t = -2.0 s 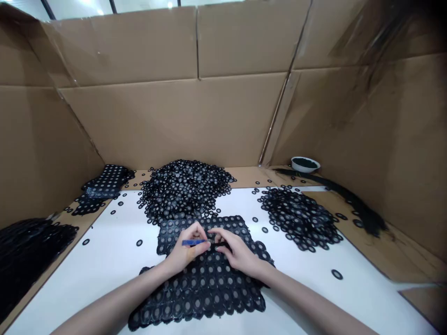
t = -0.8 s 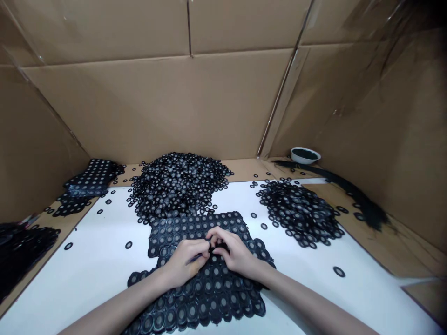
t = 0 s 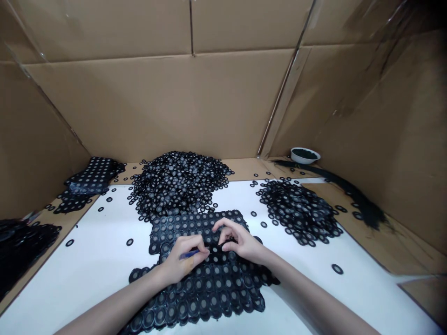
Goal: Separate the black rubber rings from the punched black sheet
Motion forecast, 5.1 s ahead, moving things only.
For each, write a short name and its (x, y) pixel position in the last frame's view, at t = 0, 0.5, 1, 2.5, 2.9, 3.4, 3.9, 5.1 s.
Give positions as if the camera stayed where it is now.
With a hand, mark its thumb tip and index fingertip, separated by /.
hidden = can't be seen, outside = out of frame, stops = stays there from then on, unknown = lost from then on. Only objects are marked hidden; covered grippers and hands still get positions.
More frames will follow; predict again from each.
small blue pick tool: (190, 254) (190, 254) (186, 263) (196, 267) (193, 271) (194, 271) (197, 275) (195, 286)
left hand: (208, 252)/(203, 259) (208, 250)/(203, 258) (205, 260)/(198, 268) (210, 262)/(207, 273) (211, 271)/(203, 280) (211, 269)/(204, 280) (213, 273)/(208, 285) (214, 286)/(206, 297)
right hand: (222, 249)/(215, 231) (218, 252)/(209, 236) (220, 257)/(207, 239) (218, 276)/(205, 239) (218, 276)/(204, 241) (218, 278)/(204, 242) (222, 289)/(203, 238) (224, 293)/(203, 240)

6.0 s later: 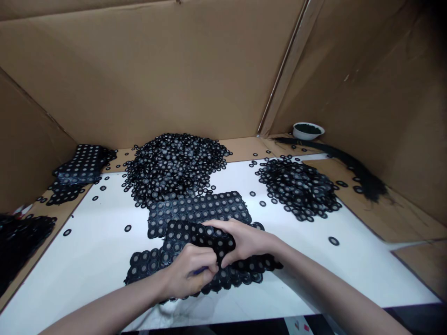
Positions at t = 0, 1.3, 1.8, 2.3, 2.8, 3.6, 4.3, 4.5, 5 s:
small blue pick tool: (198, 271) (192, 237) (193, 238) (194, 240) (191, 240) (193, 244) (193, 246) (191, 248) (189, 255)
left hand: (215, 269)/(211, 282) (206, 233)/(203, 239) (208, 234)/(204, 246) (208, 235)/(206, 243) (207, 235)/(206, 242) (207, 240)/(204, 250) (209, 243)/(205, 252) (209, 244)/(204, 254) (207, 252)/(203, 262)
right hand: (222, 271)/(201, 224) (217, 225)/(214, 226) (223, 227)/(215, 230) (218, 227)/(214, 228) (213, 239)/(214, 229) (215, 237)/(214, 229) (215, 254)/(216, 235) stops

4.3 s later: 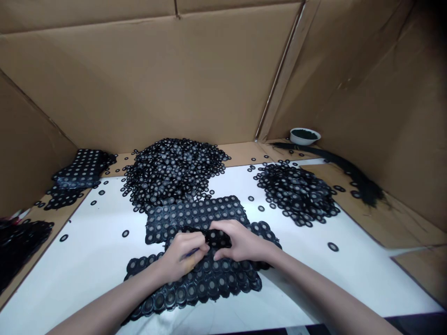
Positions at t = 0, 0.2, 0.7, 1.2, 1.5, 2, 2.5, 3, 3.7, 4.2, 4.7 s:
small blue pick tool: (191, 252) (189, 254) (187, 261) (193, 265) (192, 267) (189, 265) (182, 271) (189, 275) (193, 277) (185, 259) (184, 251)
left hand: (207, 248)/(203, 258) (206, 250)/(202, 260) (205, 258)/(201, 268) (207, 259)/(204, 273) (209, 260)/(205, 273) (207, 261)/(202, 274) (206, 270)/(195, 279) (210, 274)/(203, 286) (209, 273)/(208, 286) (208, 266)/(199, 271) (206, 252)/(198, 258)
right hand: (213, 260)/(214, 241) (213, 262)/(216, 242) (214, 261)/(215, 243) (215, 264)/(216, 246) (215, 264)/(215, 246) (219, 284)/(205, 237) (219, 282)/(202, 233) (220, 282)/(202, 232) (220, 282)/(201, 235) (213, 263)/(206, 233) (211, 233)/(209, 230)

